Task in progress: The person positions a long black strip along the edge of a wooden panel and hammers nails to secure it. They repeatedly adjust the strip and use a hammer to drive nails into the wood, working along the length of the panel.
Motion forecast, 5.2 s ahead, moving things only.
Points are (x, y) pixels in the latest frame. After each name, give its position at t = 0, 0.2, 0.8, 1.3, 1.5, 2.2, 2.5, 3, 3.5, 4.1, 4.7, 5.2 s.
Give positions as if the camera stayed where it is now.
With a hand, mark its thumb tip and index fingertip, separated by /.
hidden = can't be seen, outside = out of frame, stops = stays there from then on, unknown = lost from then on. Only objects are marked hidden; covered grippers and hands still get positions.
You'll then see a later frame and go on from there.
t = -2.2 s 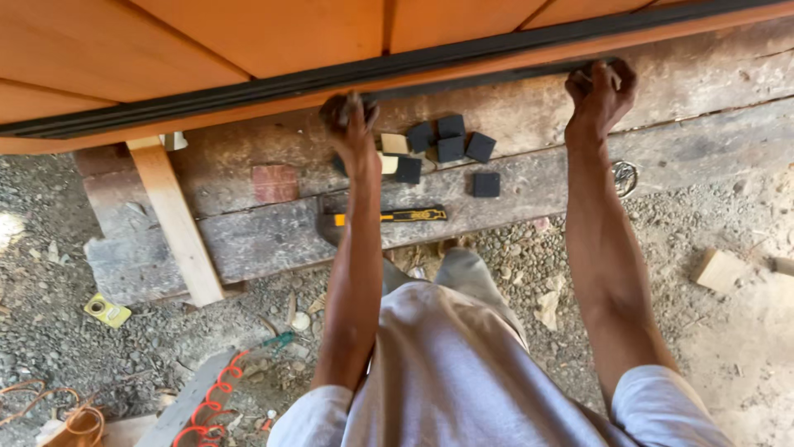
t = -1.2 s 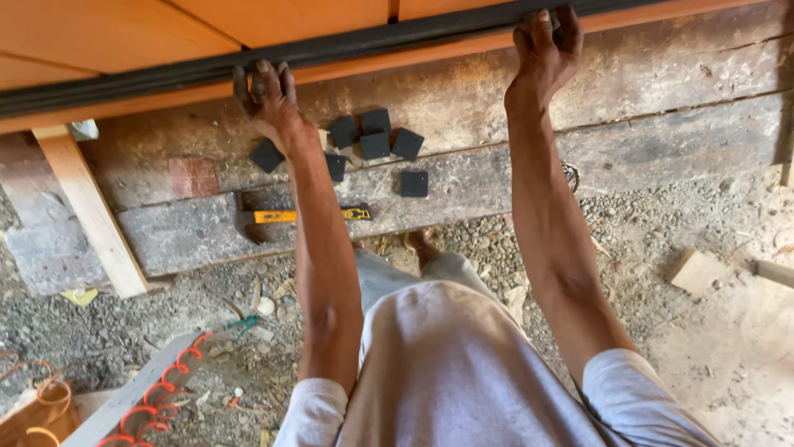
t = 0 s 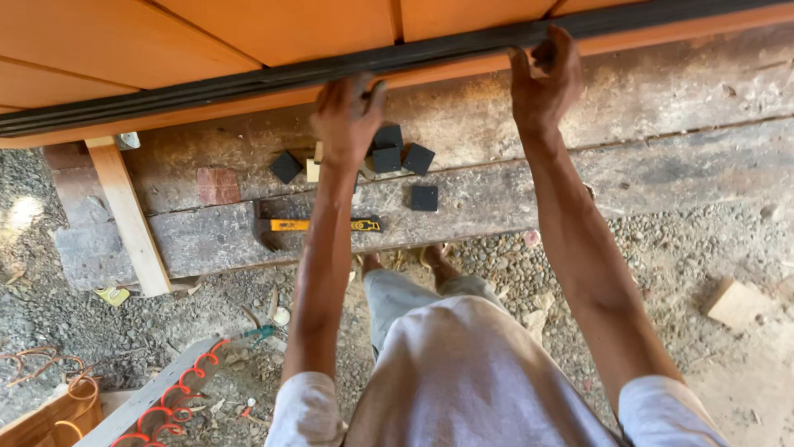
long black wooden strip: (416, 60) (400, 61) (329, 61) (293, 61) (293, 61) (293, 61) (293, 61) (293, 61) (293, 61) outside outside outside
yellow-handled claw hammer: (301, 226) (301, 226) (301, 226) (301, 226) (301, 226) (301, 226) (301, 226) (322, 226) (333, 270) (367, 240) (377, 199) (381, 169)
left hand: (383, 67)/(371, 69) (429, 66)/(423, 60) (433, 46)/(409, 69) (433, 143)/(417, 146) (439, 185)/(433, 181) (405, 255)/(413, 248) (321, 268)/(332, 261) (221, 203)/(221, 200) (376, 101)/(378, 95) (470, 36)/(478, 35) (474, 26)/(478, 29) (473, 26)/(476, 26)
right hand: (513, 33)/(546, 15) (492, 28)/(517, 11) (538, 203)/(542, 200) (587, 192)/(593, 197) (584, 194)/(587, 198) (414, 256)/(417, 253) (332, 265)/(337, 264) (330, 231)/(333, 217) (326, 273)/(340, 265) (347, 250)/(359, 245) (353, 213)/(363, 207) (366, 182)/(375, 169)

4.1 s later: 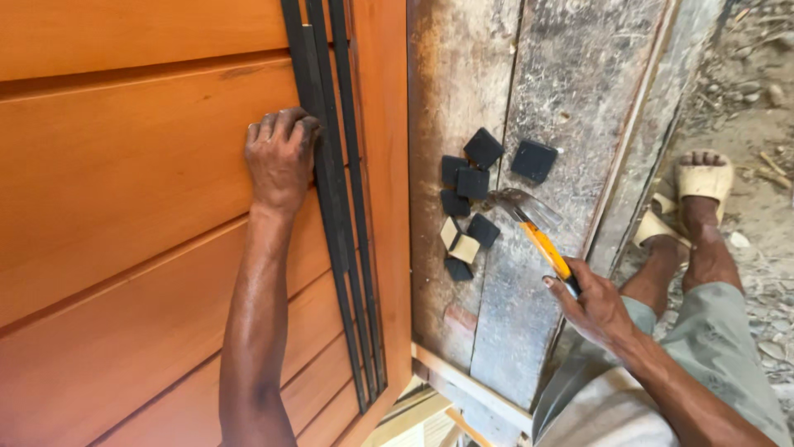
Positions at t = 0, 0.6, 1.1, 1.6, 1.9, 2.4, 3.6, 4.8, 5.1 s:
long black wooden strip: (328, 155) (332, 163) (332, 168) (330, 169) (330, 171) (331, 173) (334, 169) (339, 164) (327, 167)
yellow-handled claw hammer: (551, 255) (501, 223) (457, 212) (404, 209) (386, 204) (389, 206) (391, 202) (390, 200) (385, 200)
left hand: (319, 128)/(315, 123) (311, 124)/(313, 121) (312, 124)/(312, 122) (310, 128)/(313, 120) (308, 131)/(312, 120) (309, 132)/(311, 120) (318, 147)/(307, 126) (351, 212)/(330, 169) (347, 223)/(325, 170)
right hand: (549, 283)/(559, 263) (498, 258)/(506, 240) (454, 240)/(459, 217) (400, 232)/(394, 212) (387, 228)/(386, 202) (376, 224)/(374, 204) (386, 219)/(388, 201) (389, 218)/(395, 193) (386, 219)/(388, 194)

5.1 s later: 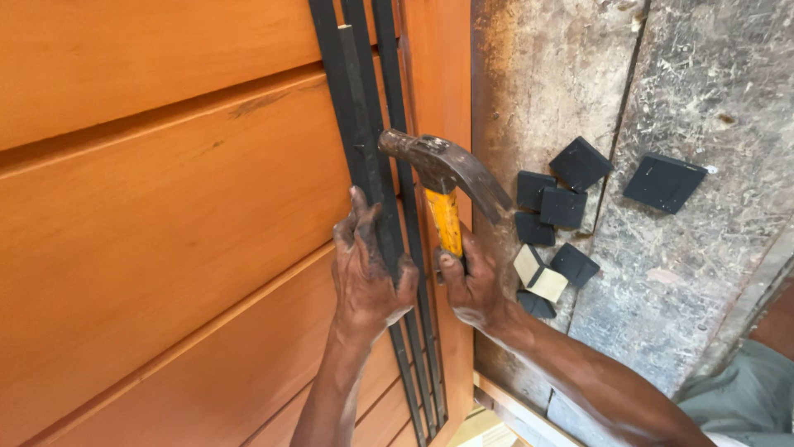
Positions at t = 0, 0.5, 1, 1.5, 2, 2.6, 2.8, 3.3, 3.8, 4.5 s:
long black wooden strip: (371, 171) (373, 168) (372, 168) (373, 175) (372, 173) (372, 175) (372, 168) (374, 170) (385, 145) (425, 210)
yellow-handled claw hammer: (447, 228) (460, 231) (473, 240) (423, 223) (438, 216) (419, 218) (463, 223) (443, 194) (638, 140) (691, 50)
left hand: (401, 261)/(371, 200) (422, 257)/(366, 196) (448, 272)/(352, 190) (444, 268)/(362, 193) (444, 268)/(368, 191) (437, 261)/(377, 195) (442, 262)/(369, 194) (441, 256)/(360, 186) (471, 202)/(411, 155) (424, 286)/(416, 293)
right hand: (449, 254)/(450, 220) (453, 255)/(444, 242) (454, 253)/(447, 233) (429, 252)/(429, 224) (437, 245)/(433, 225) (435, 248)/(429, 239) (442, 240)/(434, 222) (443, 224)/(442, 201) (626, 195)/(638, 151) (681, 78)/(636, 62)

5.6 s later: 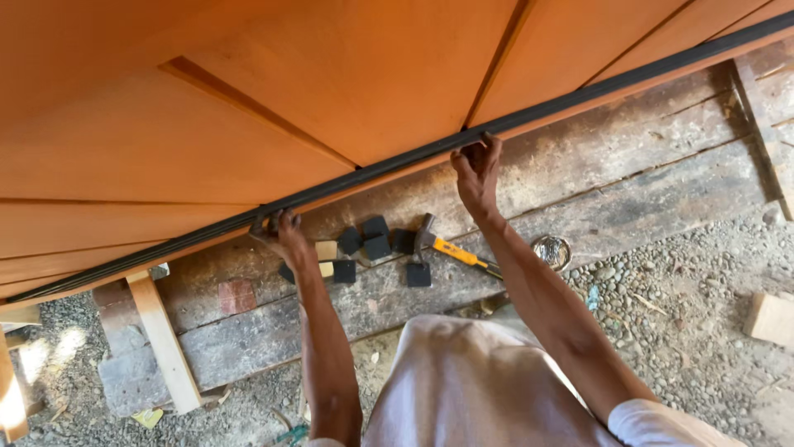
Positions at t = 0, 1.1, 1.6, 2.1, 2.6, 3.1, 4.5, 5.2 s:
long black wooden strip: (372, 174) (372, 180) (377, 176) (357, 190) (457, 188) (591, 106) (594, 87) (589, 92)
left hand: (284, 207)/(260, 207) (288, 222)/(246, 223) (296, 217)/(252, 220) (257, 220)/(219, 222) (348, 207)/(323, 203) (462, 144)/(451, 129) (465, 122)/(436, 122) (483, 110)/(450, 113)
right hand: (458, 149)/(474, 129) (467, 167)/(482, 140) (485, 137)/(500, 119) (453, 116)/(467, 102) (555, 118)/(569, 107) (731, 38)/(737, 32) (738, 16)/(737, 3) (709, 24)/(733, 3)

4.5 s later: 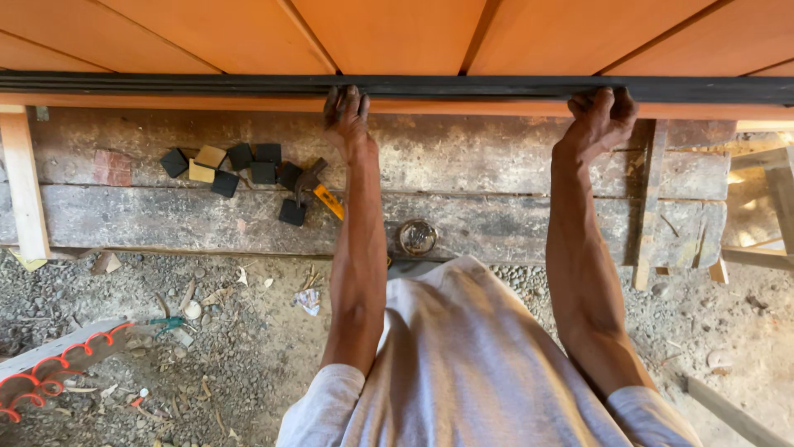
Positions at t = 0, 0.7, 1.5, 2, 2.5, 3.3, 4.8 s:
long black wooden strip: (478, 91) (472, 95) (476, 92) (485, 90) (482, 95) (432, 93) (495, 90)
yellow-handled claw hammer: (335, 206) (335, 206) (335, 206) (335, 206) (335, 206) (335, 206) (324, 391)
left hand: (350, 77)/(325, 65) (369, 71)/(336, 61) (374, 78)/(344, 83) (495, 100)/(526, 78) (516, 105)/(540, 71) (487, 106)/(515, 86) (425, 246)/(433, 250)
right hand: (622, 71)/(627, 58) (598, 69)/(629, 57) (608, 75)/(617, 71) (592, 84)/(612, 72) unknown

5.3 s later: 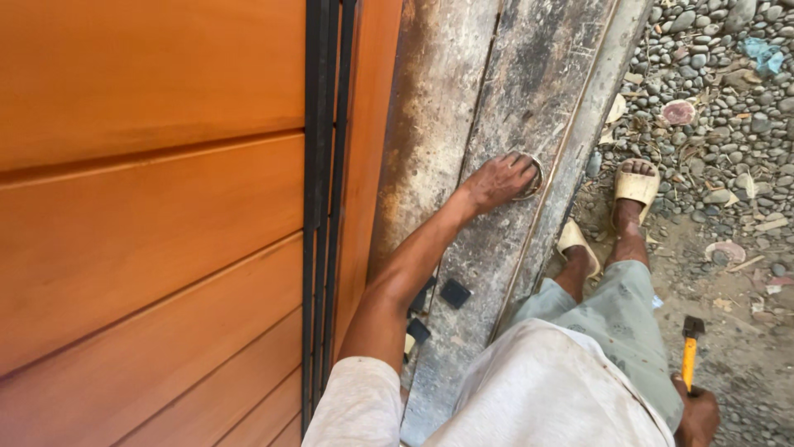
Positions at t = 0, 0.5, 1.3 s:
yellow-handled claw hammer: (687, 372) (716, 331) (489, 187)
left hand: (518, 179)/(532, 165) (449, 167)/(453, 165) (302, 83)/(301, 67)
right hand: (668, 355)/(685, 381) (698, 322)/(719, 343) (478, 207)/(491, 197)

